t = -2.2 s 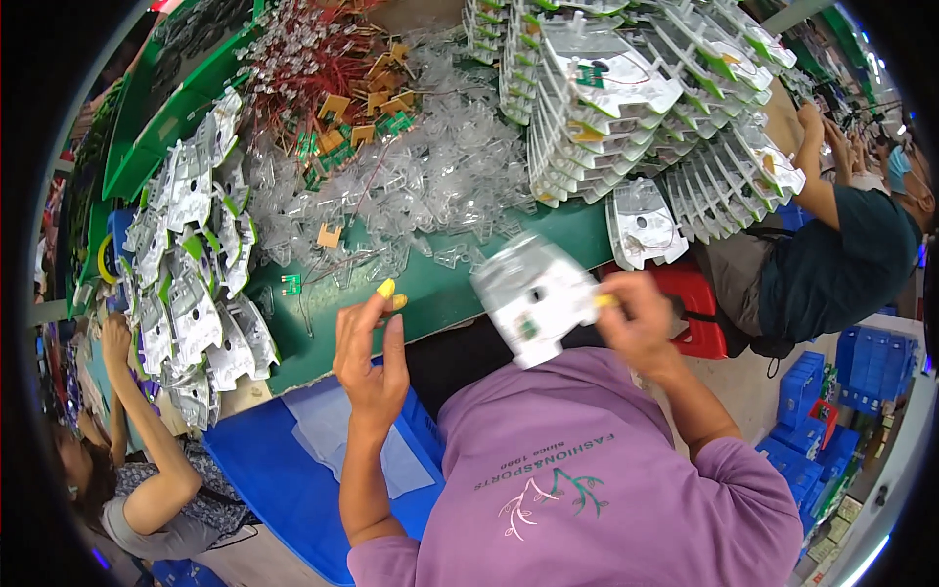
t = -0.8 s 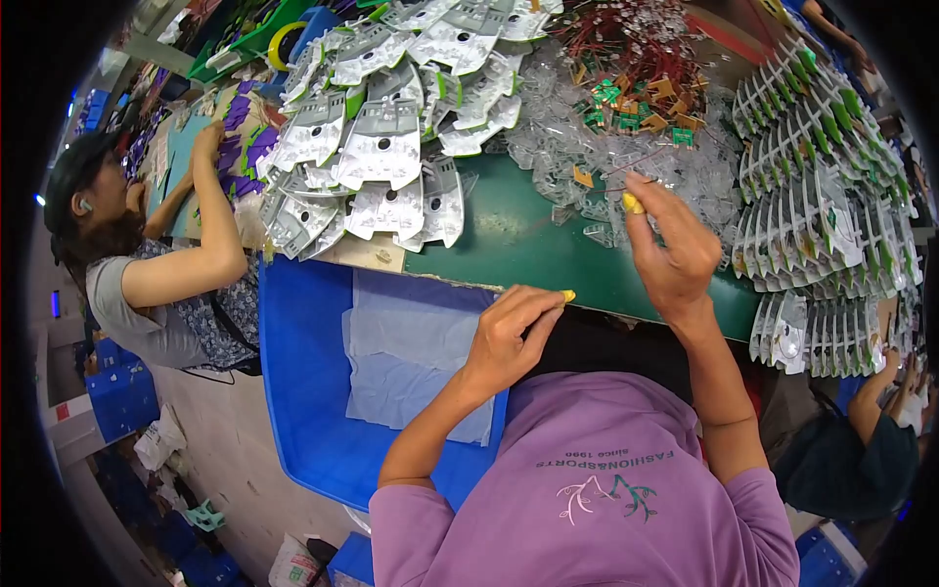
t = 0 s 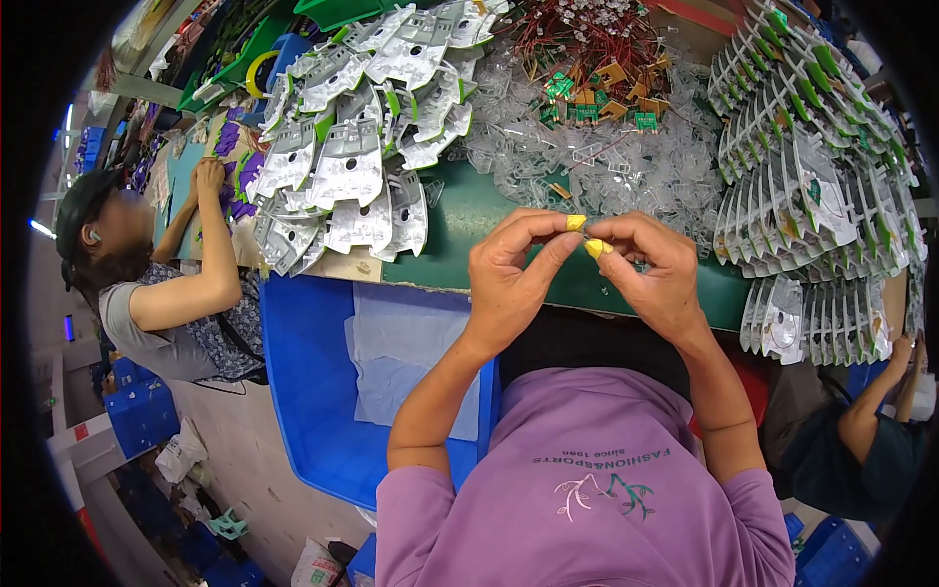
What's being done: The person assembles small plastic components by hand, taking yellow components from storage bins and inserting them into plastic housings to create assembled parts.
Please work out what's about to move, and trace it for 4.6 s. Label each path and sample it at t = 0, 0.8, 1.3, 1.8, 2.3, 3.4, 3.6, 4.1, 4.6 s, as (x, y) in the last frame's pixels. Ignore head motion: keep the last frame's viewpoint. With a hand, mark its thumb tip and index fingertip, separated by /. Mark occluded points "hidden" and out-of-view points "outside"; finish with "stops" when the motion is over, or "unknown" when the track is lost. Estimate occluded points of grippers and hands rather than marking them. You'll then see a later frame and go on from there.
white and grey plastic housing: (286, 158) (286, 158) (286, 158) (296, 169) (540, 280) (552, 299) (556, 302) stops
clear plastic insert: hidden hidden hidden hidden hidden (517, 236) (530, 233) (514, 225) (561, 267)
left hand: (573, 241)/(571, 224) (543, 237)/(539, 224) (489, 208)/(499, 163) (287, 106)/(279, 96) (539, 327)/(542, 306) (497, 243)/(508, 216) (516, 250)/(527, 234) (508, 260)/(512, 243) (539, 309)/(552, 286)
right hand: (605, 247)/(595, 229) (566, 238)/(559, 225) (532, 222)/(525, 214) (604, 225)/(604, 219) (580, 300)/(580, 286) (584, 306)/(569, 288) (588, 310)/(570, 292) (590, 308)/(570, 290) (587, 301)/(577, 289)

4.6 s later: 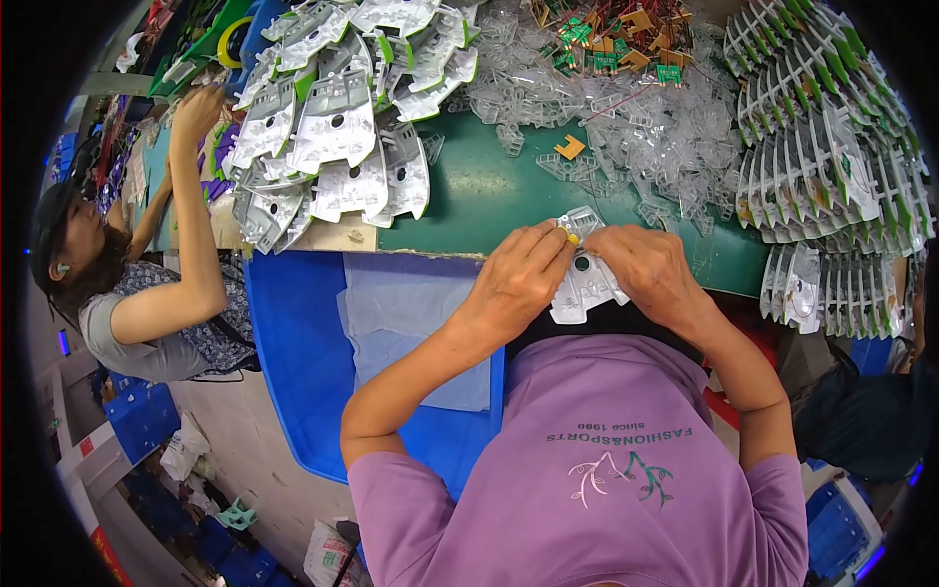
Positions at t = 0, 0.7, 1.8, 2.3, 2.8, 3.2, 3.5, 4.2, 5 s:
white and grey plastic housing: (582, 264) (582, 265) (587, 265) (700, 285) (799, 288) (815, 290) stops
small circuit board with red wires: hidden (683, 242) (582, 287) (683, 312) hidden hidden hidden hidden hidden
small circuit board with red wires: (569, 147) (569, 147) (569, 147) (569, 147) (569, 147) (569, 147) (602, 203) hidden hidden
left hand: (555, 269)/(570, 243) (566, 261)/(576, 208) (568, 260)/(589, 201) (579, 246)/(591, 207) (612, 271)/(626, 243) (579, 288)/(586, 271) (507, 249)/(506, 234) (630, 255)/(632, 239) (460, 190)/(456, 154)
right hand: (607, 260)/(597, 246) (610, 268)/(613, 259) (651, 285)/(651, 266) (736, 325)/(751, 320) (814, 339)/(829, 336) (620, 240)/(622, 219) (646, 238)/(644, 223) (649, 270)/(652, 252) (622, 238)/(621, 227)

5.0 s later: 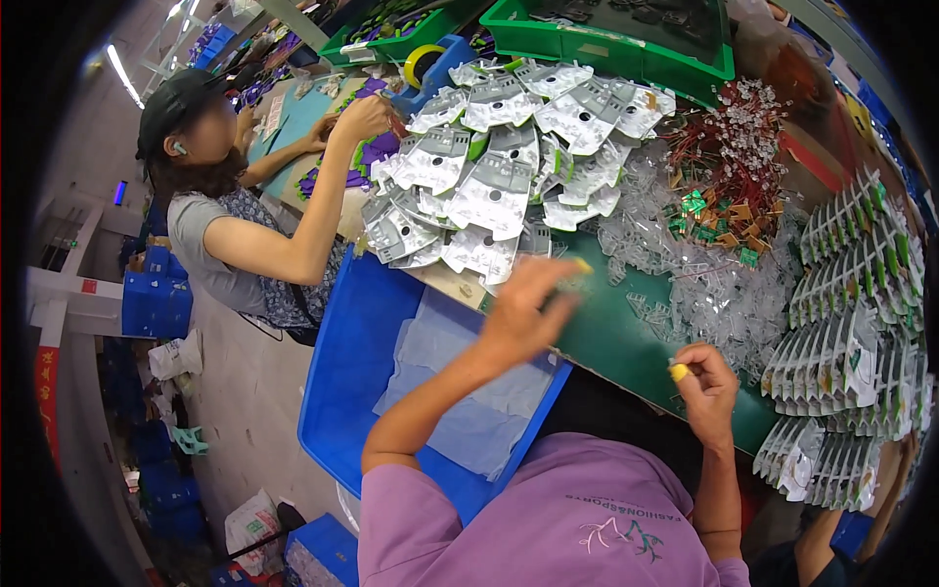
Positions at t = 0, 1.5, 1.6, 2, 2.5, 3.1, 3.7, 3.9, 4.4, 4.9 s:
white and grey plastic housing: (491, 195) (631, 387) (632, 388) (636, 390) (638, 393) (645, 391) (646, 393) (647, 393) (760, 450) (812, 462)
small circuit board with red wires: hidden hidden hidden hidden hidden hidden (621, 405) (625, 407) (735, 460) hidden
clear plastic insert: hidden hidden hidden (620, 327) (648, 361) (648, 356) hidden hidden hidden hidden
left hand: (567, 293)/(579, 267) (615, 318)/(630, 312) (615, 319)/(628, 310) (599, 354)/(611, 337) (621, 389)/(636, 375) (622, 385)/(665, 357) (627, 377)/(662, 350) (631, 377)/(665, 350) (633, 364)/(649, 342) (642, 380)/(658, 364)
right hand: (667, 375)/(669, 365) (653, 406)/(649, 384) (653, 406)/(650, 385) (657, 403)/(653, 384) (658, 390)/(662, 384) (657, 429)/(658, 412) (633, 437)/(633, 420) (663, 434)/(671, 420) (761, 489)/(774, 483) (802, 509)/(814, 503)

